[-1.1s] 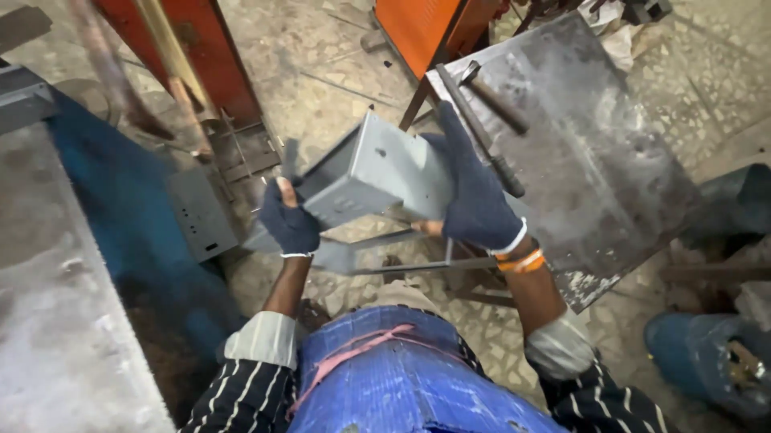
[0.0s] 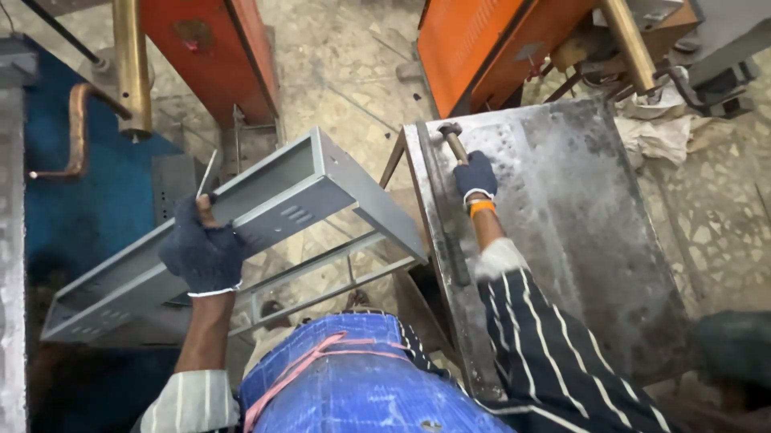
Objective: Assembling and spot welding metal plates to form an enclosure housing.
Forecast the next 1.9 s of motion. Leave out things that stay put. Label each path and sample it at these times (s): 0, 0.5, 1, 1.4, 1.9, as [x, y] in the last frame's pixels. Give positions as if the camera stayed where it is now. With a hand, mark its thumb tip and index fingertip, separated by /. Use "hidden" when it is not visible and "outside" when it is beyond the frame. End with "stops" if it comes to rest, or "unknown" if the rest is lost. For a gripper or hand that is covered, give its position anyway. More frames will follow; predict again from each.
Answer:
wooden-handled hammer: [459, 150] [354, 230] [376, 201] [354, 210] [459, 157]
small thin metal plate: [208, 174] [204, 168] [205, 164] [207, 166] [221, 186]
left hand: [203, 199]/[208, 205] [200, 192]/[205, 199] [199, 185]/[206, 190] [199, 188]/[204, 197] [212, 205]/[218, 209]
right hand: [461, 163]/[470, 161] [373, 240]/[388, 210] [389, 225]/[394, 215] [370, 230]/[382, 244] [456, 178]/[465, 157]

